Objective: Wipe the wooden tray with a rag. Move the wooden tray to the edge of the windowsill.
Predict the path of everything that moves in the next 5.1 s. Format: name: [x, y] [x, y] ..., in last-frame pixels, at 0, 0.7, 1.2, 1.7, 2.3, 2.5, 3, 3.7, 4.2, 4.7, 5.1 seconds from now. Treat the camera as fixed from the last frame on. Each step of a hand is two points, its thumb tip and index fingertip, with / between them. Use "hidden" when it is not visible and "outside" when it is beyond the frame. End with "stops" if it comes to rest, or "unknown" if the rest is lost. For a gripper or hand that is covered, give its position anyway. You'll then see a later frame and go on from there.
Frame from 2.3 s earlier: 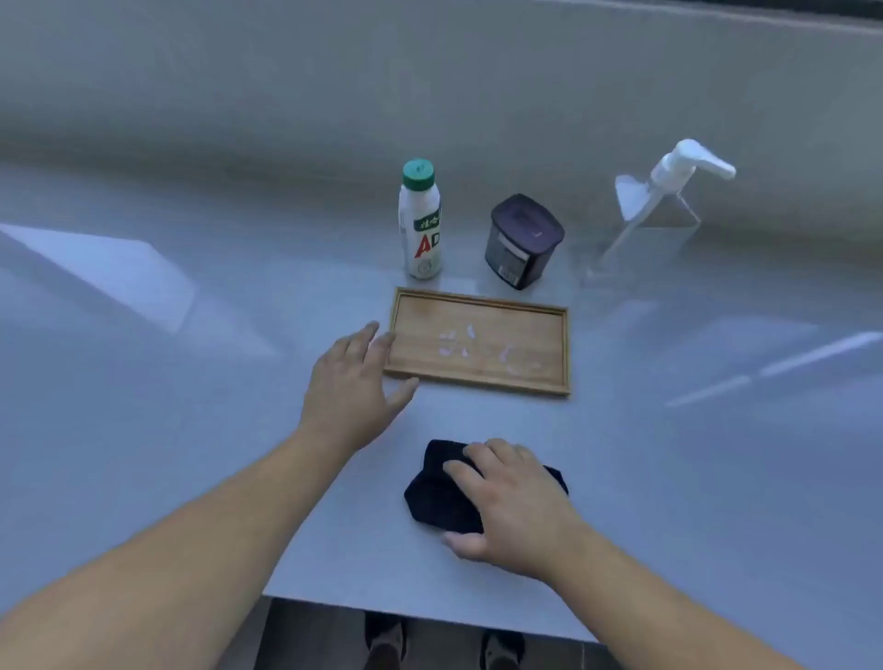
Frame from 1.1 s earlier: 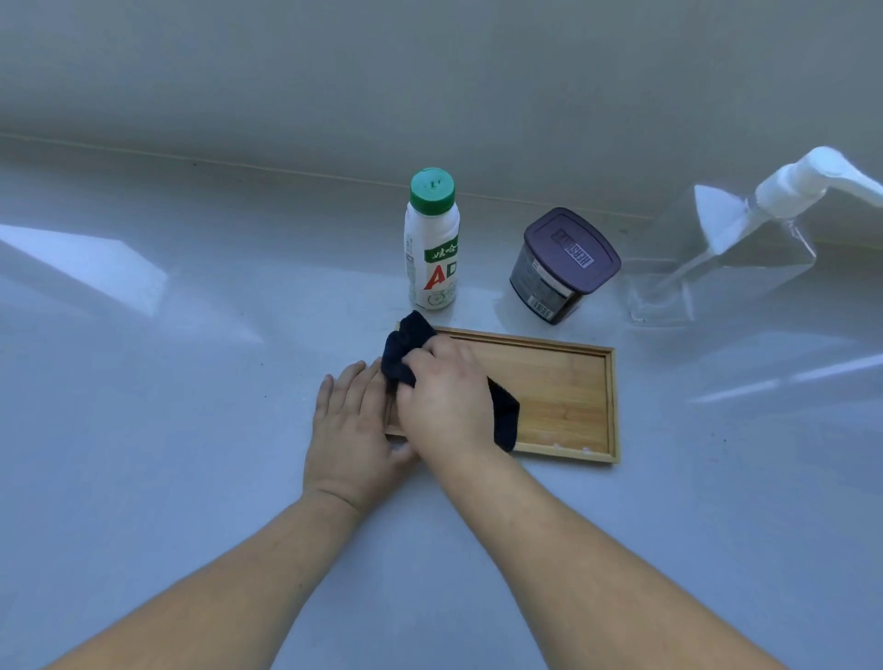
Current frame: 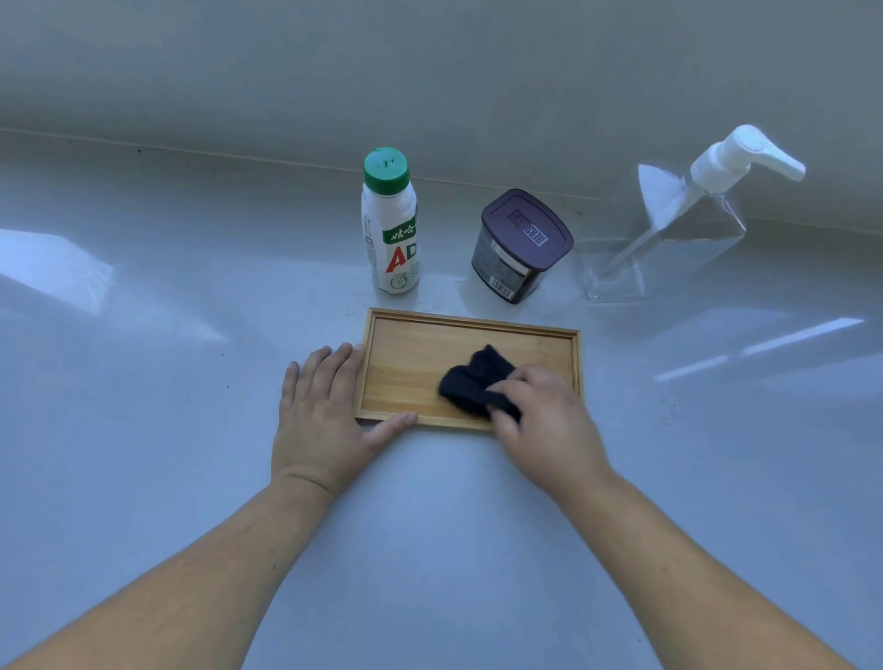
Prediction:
wooden tray: [469, 370] [469, 370] [469, 370] [469, 370] [469, 370] [478, 374] [472, 378] [676, 398] [822, 336] [799, 271] [778, 264]
dark navy rag: [483, 385] [414, 389] [508, 342] [480, 369] [449, 543] [462, 531] stops
left hand: [410, 410]/[353, 350] [373, 405]/[352, 350] [411, 408]/[356, 348] [411, 411]/[354, 349] [396, 378]/[356, 341] [396, 343]/[368, 339] [394, 331]/[368, 356] [628, 347]/[598, 365] [827, 276]/[760, 304] [796, 212]/[757, 238] [770, 208]/[727, 237]
right hand: [501, 409]/[491, 392] [380, 390]/[385, 391] [512, 358]/[516, 361] [501, 393]/[492, 375] [466, 570]/[461, 507] [624, 380]/[610, 380] [623, 336]/[580, 382] outside/[804, 411] outside outside outside/[879, 247]

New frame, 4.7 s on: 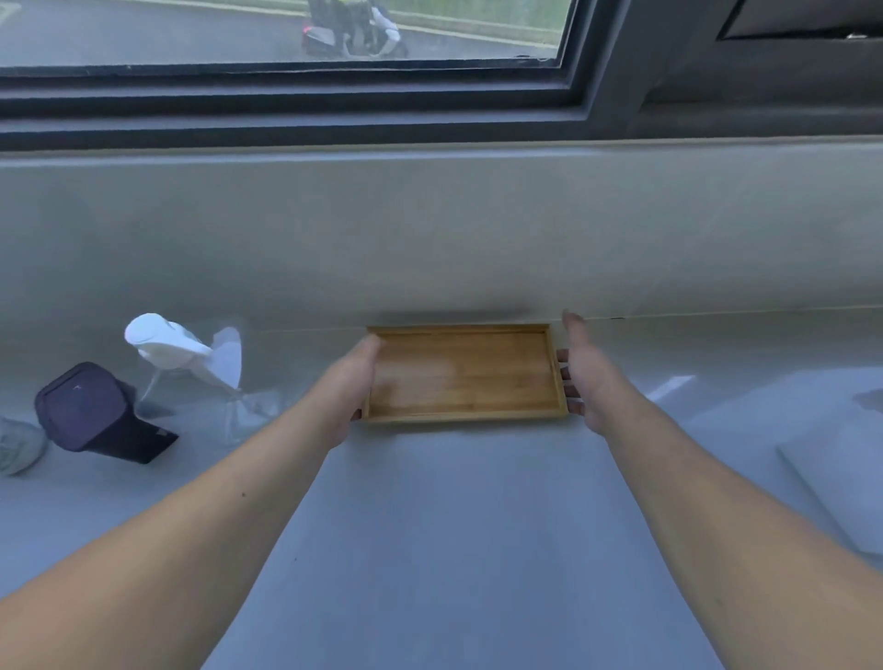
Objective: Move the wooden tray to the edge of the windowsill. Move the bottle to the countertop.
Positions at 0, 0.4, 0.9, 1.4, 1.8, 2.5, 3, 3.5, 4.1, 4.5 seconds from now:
white drink bottle with green cap: [17, 446] [17, 446] [17, 446] [17, 446] [17, 446] outside outside hidden hidden hidden
left hand: [378, 337]/[381, 357] [379, 330]/[382, 352] [375, 439]/[366, 412] outside outside outside outside unknown
right hand: [564, 307]/[550, 352] [552, 292]/[537, 337] [482, 433]/[508, 408] outside/[31, 558] outside outside/[24, 429] outside unknown

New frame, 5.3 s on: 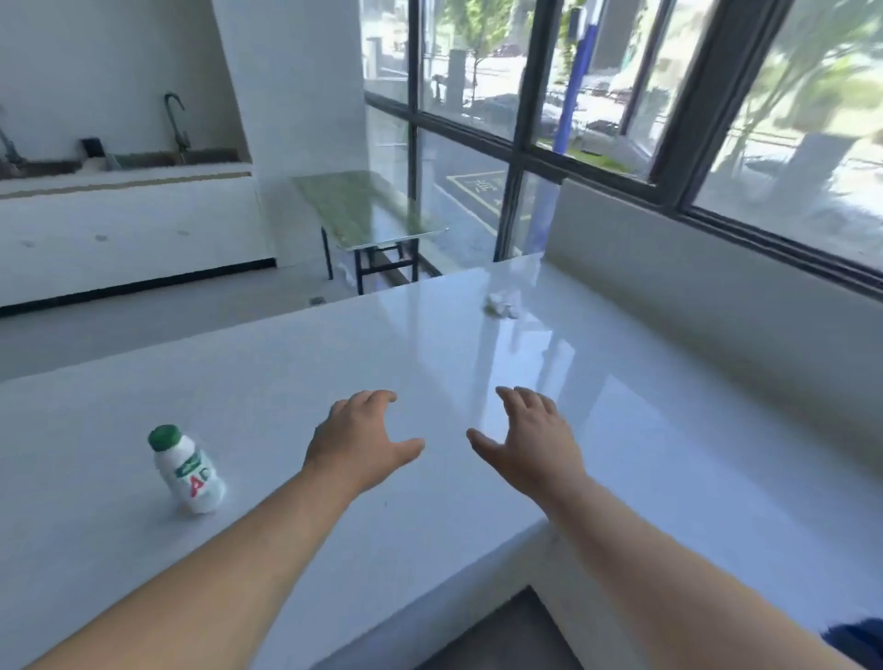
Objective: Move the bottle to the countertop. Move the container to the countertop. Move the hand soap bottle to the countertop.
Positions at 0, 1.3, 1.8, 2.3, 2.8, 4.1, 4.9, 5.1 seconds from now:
purple-lidded container: hidden outside [829, 442] [382, 390] [282, 416] [270, 438] stops
left hand: [424, 439]/[392, 395] outside [879, 473]/[830, 397] [407, 414]/[355, 344] [294, 418]/[250, 384] [693, 503]/[661, 419] outside outside
right hand: [472, 430]/[501, 388] outside [877, 472]/[855, 475] [411, 401]/[400, 408] [299, 411]/[293, 418] [753, 527]/[805, 481] outside outside

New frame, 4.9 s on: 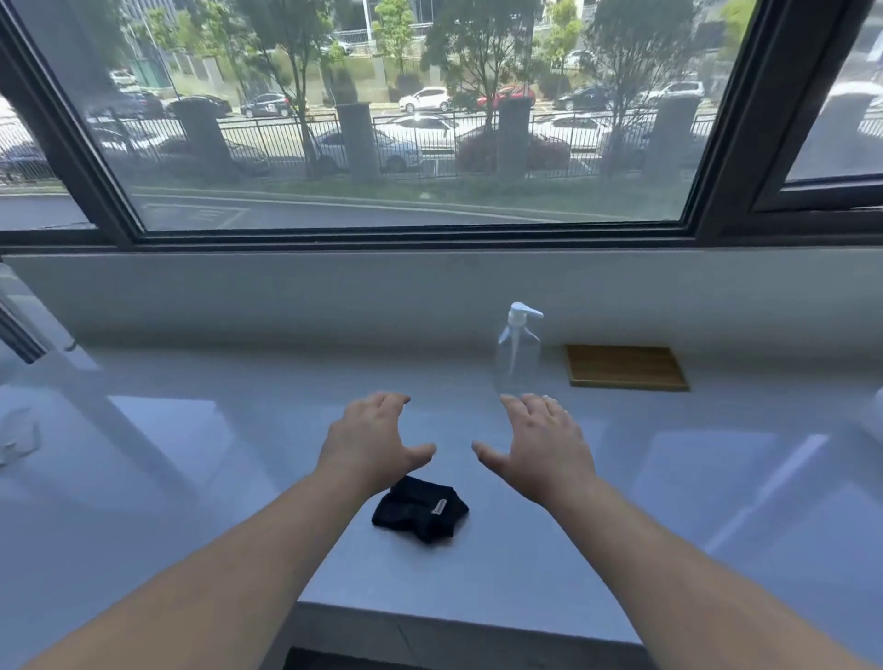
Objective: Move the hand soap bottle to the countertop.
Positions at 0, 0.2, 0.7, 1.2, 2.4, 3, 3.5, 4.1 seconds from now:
clear pump soap bottle: [517, 351] [517, 351] [517, 351] [517, 351] [402, 340] outside outside outside
left hand: [432, 441]/[405, 391] [439, 418]/[416, 373] [447, 377]/[433, 339] [494, 357]/[475, 326] [411, 356]/[379, 316] outside outside outside
right hand: [476, 441]/[508, 398] [489, 417]/[522, 380] [511, 391]/[549, 369] [545, 373]/[565, 366] [426, 362]/[422, 374] [78, 563]/[88, 573] outside outside

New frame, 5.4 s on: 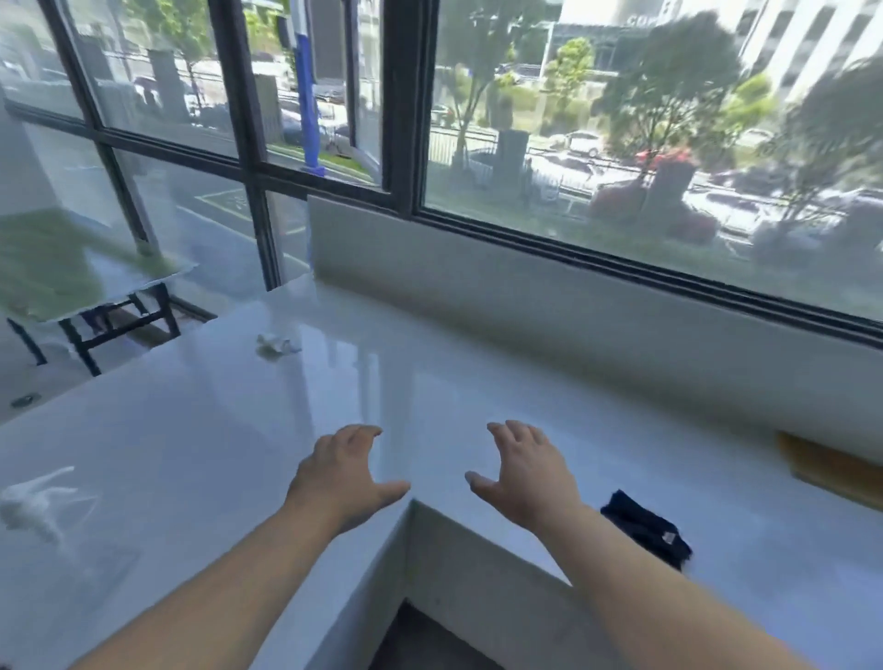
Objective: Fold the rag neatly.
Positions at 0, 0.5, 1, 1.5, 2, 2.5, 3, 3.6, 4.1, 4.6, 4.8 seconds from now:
dark navy rag: [647, 529] [647, 529] [656, 537] [644, 542] [670, 525] [690, 440] [692, 433] [690, 445] [702, 437] [696, 435] [689, 432]
left hand: [408, 477]/[378, 424] [639, 510]/[611, 465] [658, 530]/[647, 508] [634, 527]/[634, 523] [667, 474]/[662, 479] [711, 390]/[721, 406] [706, 358]/[721, 380] [660, 401]/[660, 383] [680, 394]/[678, 390] [659, 385]/[663, 377] [649, 388]/[651, 391]
right hand: [469, 469]/[493, 422] [708, 527]/[721, 499] [694, 547]/[696, 528] [660, 549]/[663, 532] [702, 477]/[707, 491] [753, 425]/[730, 451] [745, 414]/[707, 422] [775, 437]/[762, 430] [782, 398]/[778, 372] [786, 436]/[771, 418] [781, 422]/[782, 427]

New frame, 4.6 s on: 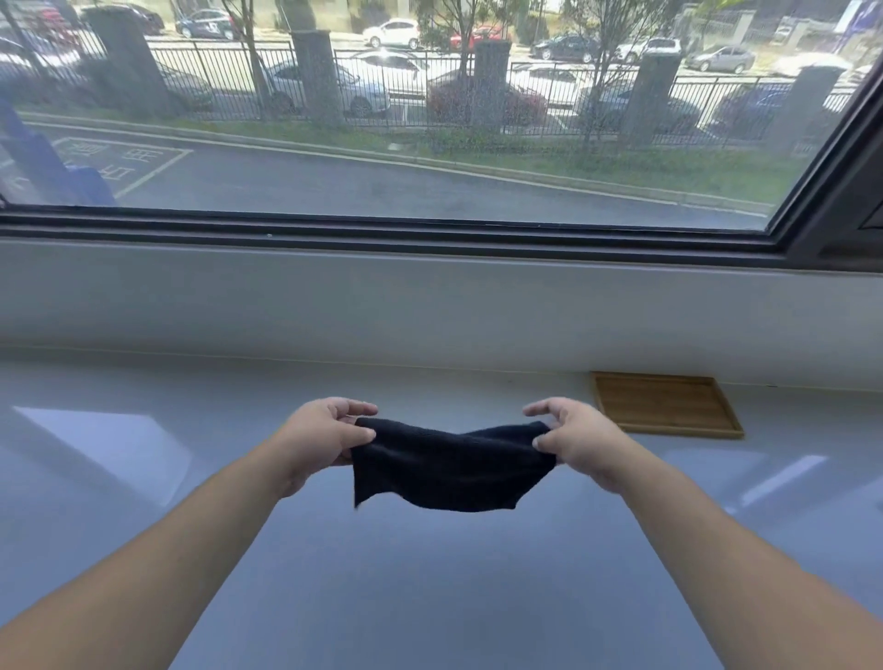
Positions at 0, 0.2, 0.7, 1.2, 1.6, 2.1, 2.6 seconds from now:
dark navy rag: [453, 467] [443, 467] [446, 517] [465, 485] [452, 470] [470, 426] [465, 496]
left hand: [366, 439]/[375, 419] [360, 444]/[361, 450] [431, 441]/[423, 458] [439, 438]/[450, 432] [440, 441]/[431, 437] [444, 374]/[449, 380] [443, 492]/[439, 473]
right hand: [542, 449]/[525, 422] [534, 429]/[536, 436] [465, 440]/[463, 459] [480, 471]/[469, 453] [484, 458]/[479, 444] [499, 376]/[480, 371] [494, 498]/[490, 471]

